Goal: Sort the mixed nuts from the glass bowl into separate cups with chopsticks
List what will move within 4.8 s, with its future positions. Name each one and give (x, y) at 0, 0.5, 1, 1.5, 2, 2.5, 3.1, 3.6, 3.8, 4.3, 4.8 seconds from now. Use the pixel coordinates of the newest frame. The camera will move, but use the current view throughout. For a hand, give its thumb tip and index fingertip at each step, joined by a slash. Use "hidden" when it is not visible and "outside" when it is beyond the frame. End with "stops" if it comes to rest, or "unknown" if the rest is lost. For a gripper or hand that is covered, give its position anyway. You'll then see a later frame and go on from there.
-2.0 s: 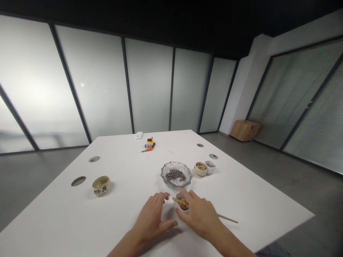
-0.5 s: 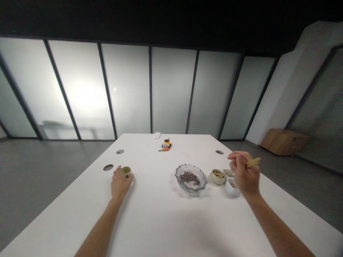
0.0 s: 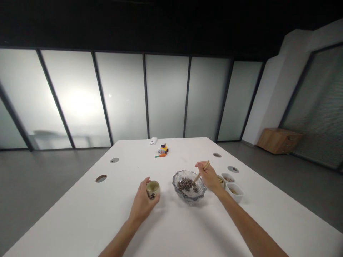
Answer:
wooden chopsticks: (200, 174) (205, 182) (206, 182) (208, 182) (208, 182) (201, 185) (204, 185) (188, 171) (180, 164) stops
green ceramic cup with black characters: (153, 190) (163, 200) (163, 201) (164, 201) stops
left hand: (156, 194)/(150, 179) (165, 209)/(162, 189) (165, 210)/(164, 190) (165, 210)/(164, 190) (166, 210)/(164, 189) (167, 213)/(164, 189) (167, 212)/(164, 189) stops
right hand: (197, 162)/(196, 169) (202, 178)/(203, 183) (203, 178)/(203, 183) (204, 178)/(204, 182) (204, 178)/(204, 183) (204, 179)/(202, 184) (202, 182)/(200, 185) (187, 169)/(187, 173) (178, 161)/(181, 164) (176, 161)/(180, 165) (175, 161)/(180, 165)

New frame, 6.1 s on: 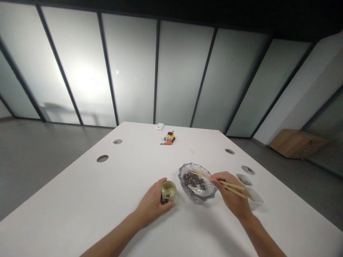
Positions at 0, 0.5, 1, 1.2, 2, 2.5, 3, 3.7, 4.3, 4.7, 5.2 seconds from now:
wooden chopsticks: (219, 183) (218, 186) (216, 186) (218, 185) (214, 187) (212, 189) (219, 188) (214, 187) (212, 187) (211, 188) (216, 187)
right hand: (212, 179)/(212, 182) (214, 181)/(212, 186) (211, 183)/(210, 187) (214, 182)/(211, 185) (212, 184)/(209, 187) (207, 185)/(204, 190) (218, 181)/(212, 185) (210, 182)/(207, 185) (208, 183)/(205, 185) (207, 183)/(205, 187) (212, 182)/(208, 185)

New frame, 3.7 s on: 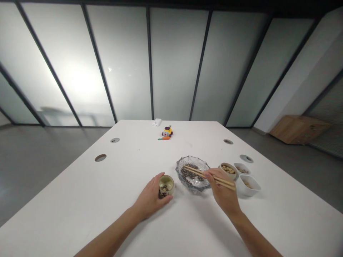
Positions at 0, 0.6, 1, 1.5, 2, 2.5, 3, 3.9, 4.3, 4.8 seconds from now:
right hand: (206, 173)/(204, 176) (204, 174)/(201, 176) (203, 174)/(201, 178) (208, 173)/(205, 176) (205, 174)/(202, 178) (203, 175)/(201, 179) (206, 174)/(204, 177) (208, 174)/(205, 176) (211, 175)/(205, 182) (208, 172)/(206, 168)

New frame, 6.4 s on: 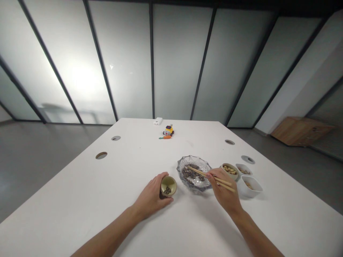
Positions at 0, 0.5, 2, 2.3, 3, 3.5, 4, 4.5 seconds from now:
wooden chopsticks: (212, 178) (210, 178) (220, 180) (211, 179) (215, 177) (218, 180) (211, 178) (208, 179)
right hand: (207, 173)/(206, 177) (206, 174)/(206, 178) (214, 175)/(211, 178) (207, 174)/(208, 179) (211, 173)/(210, 175) (219, 173)/(215, 177) (205, 176)/(206, 178) (202, 179)/(201, 178)

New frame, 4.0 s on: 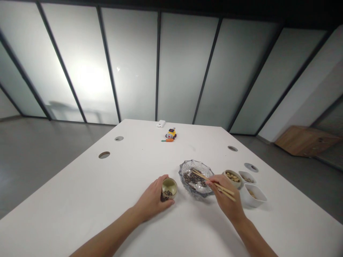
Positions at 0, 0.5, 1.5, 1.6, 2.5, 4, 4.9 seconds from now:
wooden chopsticks: (213, 184) (211, 185) (213, 187) (211, 186) (211, 187) (225, 189) (216, 186)
right hand: (208, 182)/(208, 184) (205, 185)/(204, 184) (207, 185)/(205, 185) (206, 186)/(204, 185) (205, 186)/(203, 186) (218, 181)/(212, 183) (210, 182)/(208, 184)

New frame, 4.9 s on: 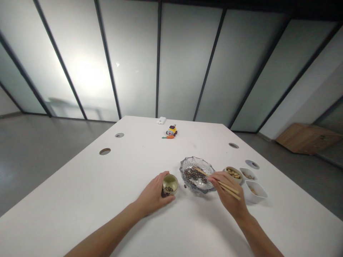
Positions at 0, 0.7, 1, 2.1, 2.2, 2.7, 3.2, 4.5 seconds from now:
wooden chopsticks: (218, 183) (217, 181) (217, 181) (202, 224) (203, 225) (206, 226) (206, 225) (205, 233)
right hand: (211, 178)/(209, 181) (211, 177)/(210, 179) (211, 177)/(210, 180) (205, 244)/(200, 236) (205, 240)/(199, 232) (202, 230)/(199, 226) (202, 225)/(197, 222) (202, 232)/(194, 227)

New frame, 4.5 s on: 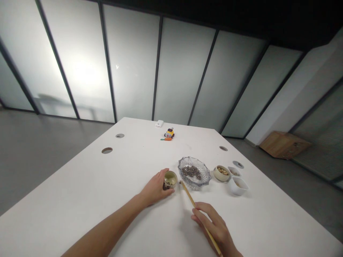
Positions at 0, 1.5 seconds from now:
right hand: (198, 216)/(192, 211) (201, 216)/(197, 216)

